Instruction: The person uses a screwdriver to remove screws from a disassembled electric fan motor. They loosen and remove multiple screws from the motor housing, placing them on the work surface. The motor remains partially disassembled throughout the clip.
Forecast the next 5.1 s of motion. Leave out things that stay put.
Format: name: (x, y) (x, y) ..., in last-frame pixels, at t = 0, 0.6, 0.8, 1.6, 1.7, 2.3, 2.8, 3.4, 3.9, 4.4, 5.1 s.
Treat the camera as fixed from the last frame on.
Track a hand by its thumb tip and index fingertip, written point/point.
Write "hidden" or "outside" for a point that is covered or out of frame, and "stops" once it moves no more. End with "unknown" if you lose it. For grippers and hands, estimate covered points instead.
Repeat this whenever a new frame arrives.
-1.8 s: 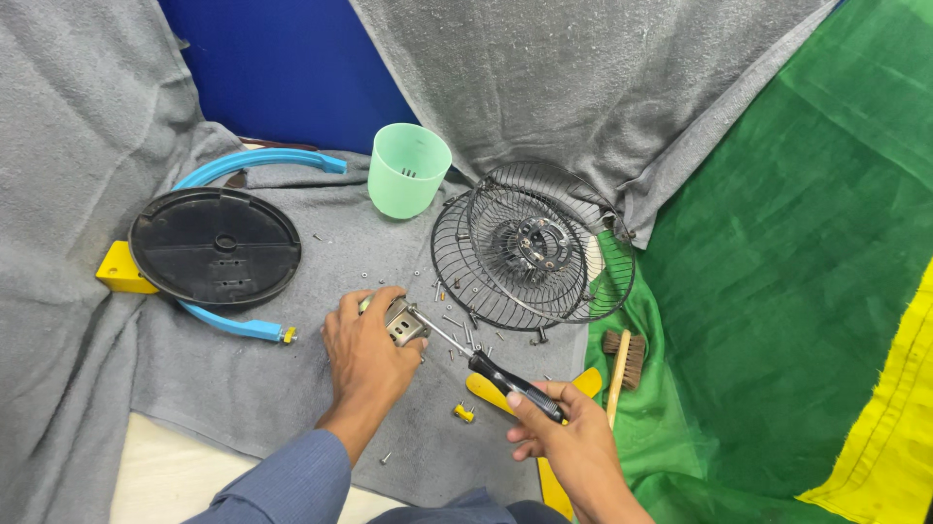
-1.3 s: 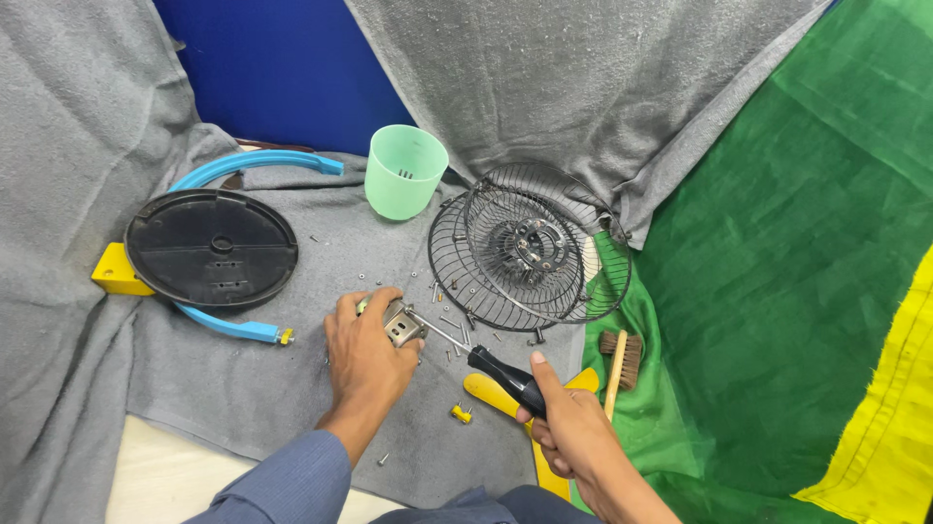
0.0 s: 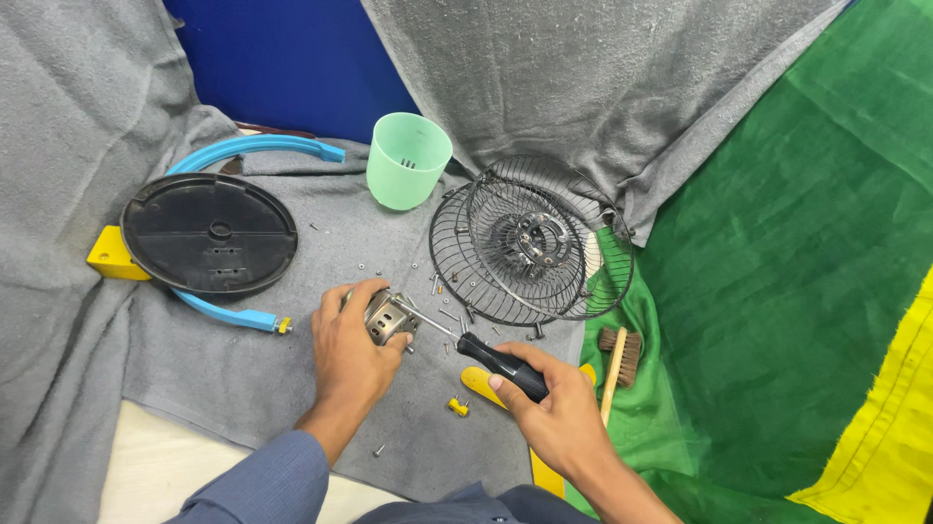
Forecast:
black-handled screwdriver: (472, 346) (464, 349) (461, 348) (454, 353) (450, 353) (452, 347) (455, 343) (455, 338) (455, 340) (457, 344) (459, 357)
metal fan motor: (386, 319) (381, 317) (379, 318) (367, 322) (362, 323) (367, 318) stops
left hand: (406, 343)/(384, 286) (400, 340)/(380, 285) (398, 340)/(377, 286) (391, 345)/(367, 288) (387, 345)/(358, 290) (389, 341)/(358, 288) (398, 327)/(367, 284) stops
right hand: (493, 382)/(497, 355) (486, 378)/(480, 363) (485, 375)/(476, 364) (462, 378)/(473, 368) (460, 376)/(472, 369) (456, 369)/(476, 370) (462, 361)/(476, 359) (459, 351)/(480, 362) (456, 351)/(483, 377) (458, 345)/(478, 376) (463, 344)/(474, 386)

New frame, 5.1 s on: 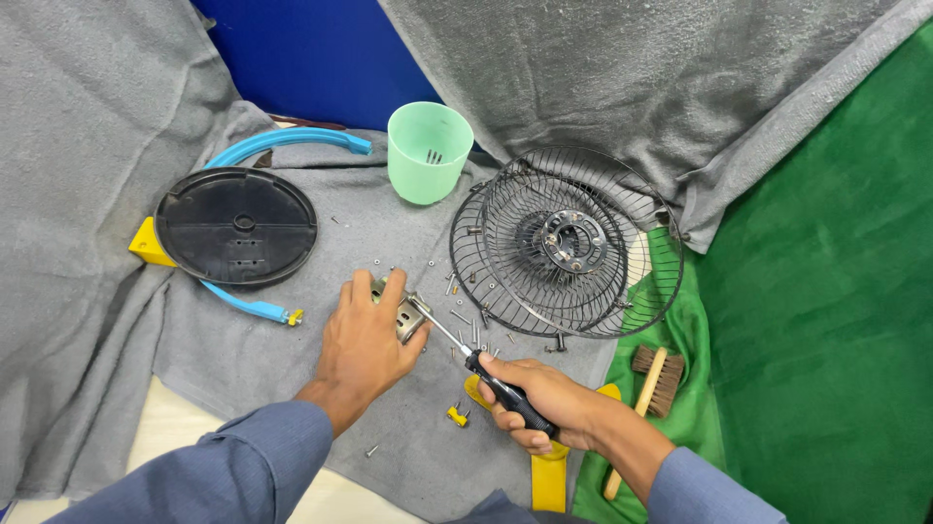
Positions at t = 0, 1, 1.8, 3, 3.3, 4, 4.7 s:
black-handled screwdriver: (480, 365) (528, 370) (476, 330) (481, 329) (486, 312) (455, 295) (447, 297)
long silver screw: hidden hidden hidden hidden (461, 331) (421, 325) (414, 322)
left hand: (426, 330)/(401, 275) (413, 342)/(364, 288) (413, 330)/(387, 260) (408, 348)/(373, 271) (391, 348)/(389, 270) (382, 331)/(417, 286) (380, 366)/(417, 283)
right hand: (486, 352)/(492, 399) (511, 399)/(511, 403) (463, 349)/(477, 338) (476, 343)/(481, 331) (469, 334)/(468, 334) (431, 325)/(433, 319) (421, 326)/(423, 314)

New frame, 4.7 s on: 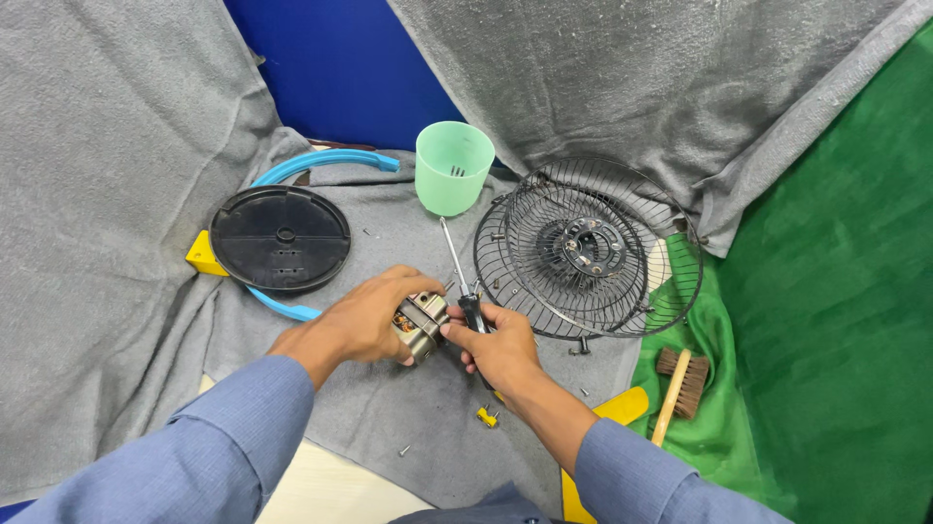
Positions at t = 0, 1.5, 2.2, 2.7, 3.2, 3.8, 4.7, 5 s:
black-handled screwdriver: (469, 303) (494, 293) (461, 287) (454, 289) (451, 299) stops
long silver screw: (439, 327) (469, 302) hidden hidden hidden hidden hidden hidden
left hand: (407, 367)/(440, 290) (432, 346)/(422, 271) (431, 316)/(425, 279) (430, 325)/(424, 292) (433, 318)/(429, 290) (433, 311)/(430, 291) (430, 324)/(431, 299) (431, 327)/(438, 300)
right hand: (445, 330)/(448, 319) (467, 315)/(468, 313) (439, 315)/(442, 311) (444, 314)/(443, 308) (444, 316)/(454, 314) (446, 317)/(456, 315) (444, 325)/(449, 328) (441, 329)/(443, 334)

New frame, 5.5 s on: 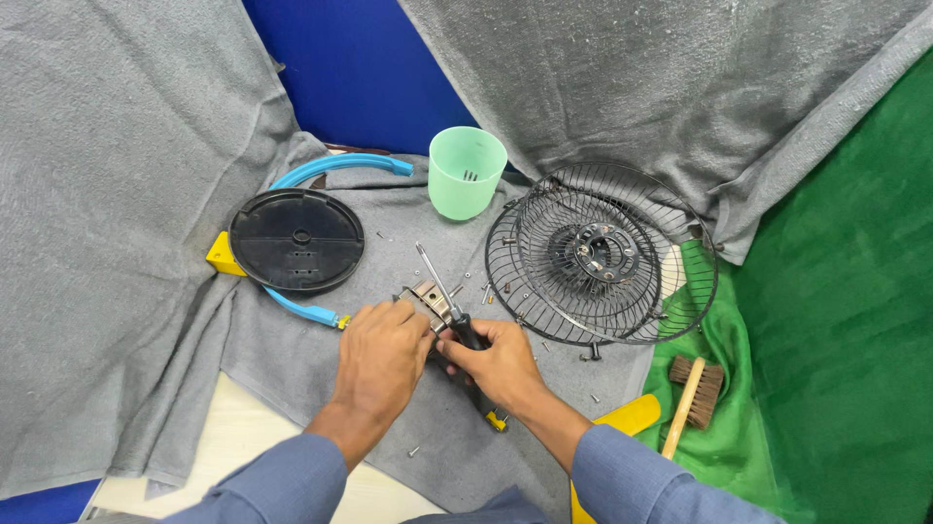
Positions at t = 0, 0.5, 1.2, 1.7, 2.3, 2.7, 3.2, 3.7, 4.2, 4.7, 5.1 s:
black-handled screwdriver: (461, 323) (474, 311) (462, 316) (463, 316) (467, 325) (465, 331) (467, 335) (467, 339) (471, 347) (527, 378) (528, 389)
left hand: (433, 335)/(425, 333) (430, 341)/(419, 346) (412, 357)/(407, 344) (413, 353)/(410, 348) (418, 347)/(408, 344) (417, 350)/(404, 338) (422, 350)/(406, 344) (421, 350)/(401, 342) (421, 353)/(401, 346) stops
right hand: (440, 346)/(441, 345) (445, 336)/(454, 311) (436, 338)/(443, 337) (440, 337)/(448, 337) (441, 346)/(450, 349) (434, 349)/(438, 353) (439, 355)/(437, 348) (438, 358)/(433, 349) (447, 368)/(444, 359) (521, 404)/(526, 373) (550, 429)/(526, 382)

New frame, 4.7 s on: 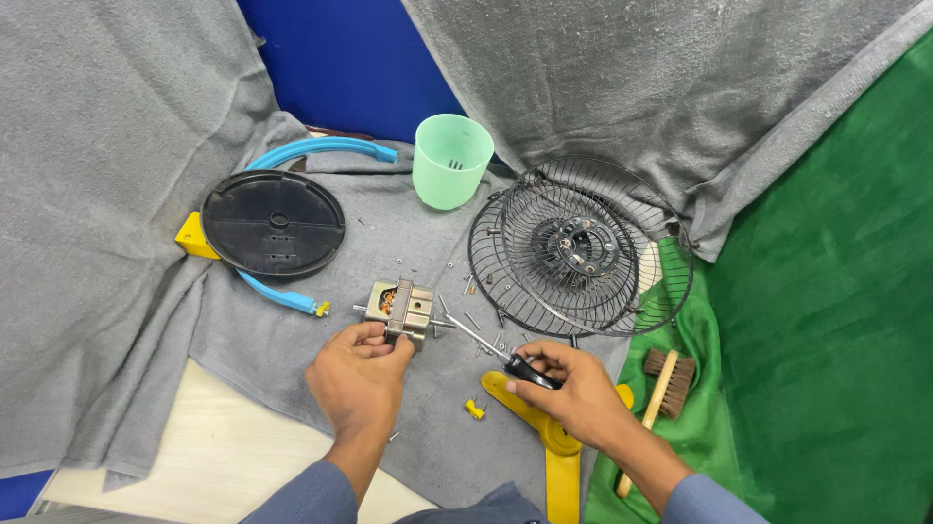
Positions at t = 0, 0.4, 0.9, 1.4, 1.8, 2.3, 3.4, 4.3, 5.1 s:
black-handled screwdriver: (512, 362) (513, 373) (510, 371) (499, 376) (491, 380) (490, 380) (487, 379) (484, 380) (492, 372)
right hand: (506, 388)/(511, 358) (534, 412)/(511, 367) (541, 389)/(533, 374) (530, 396)/(528, 383) (522, 397)/(519, 384) (520, 399)/(519, 383) (509, 415)/(515, 386) (506, 415)/(511, 385) (539, 374)/(534, 394)

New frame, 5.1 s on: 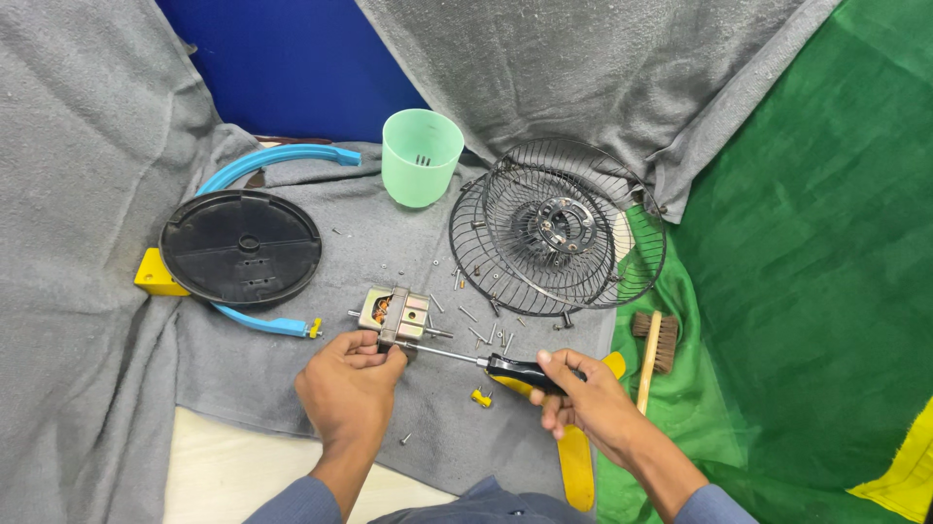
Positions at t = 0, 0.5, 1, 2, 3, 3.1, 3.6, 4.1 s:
left hand: (400, 350)/(378, 340) (400, 353)/(378, 343) (399, 351)/(376, 342) (400, 352)/(378, 340) (396, 351)/(376, 342) (389, 344)/(375, 340) (376, 340)/(378, 338) (374, 333)/(372, 345)
right hand: (545, 359)/(540, 379) (537, 370)/(535, 389) (531, 393)/(536, 375) (526, 398)/(532, 366) (535, 391)/(541, 388) (537, 391)/(542, 386) (532, 395)/(537, 375) (530, 401)/(536, 366)

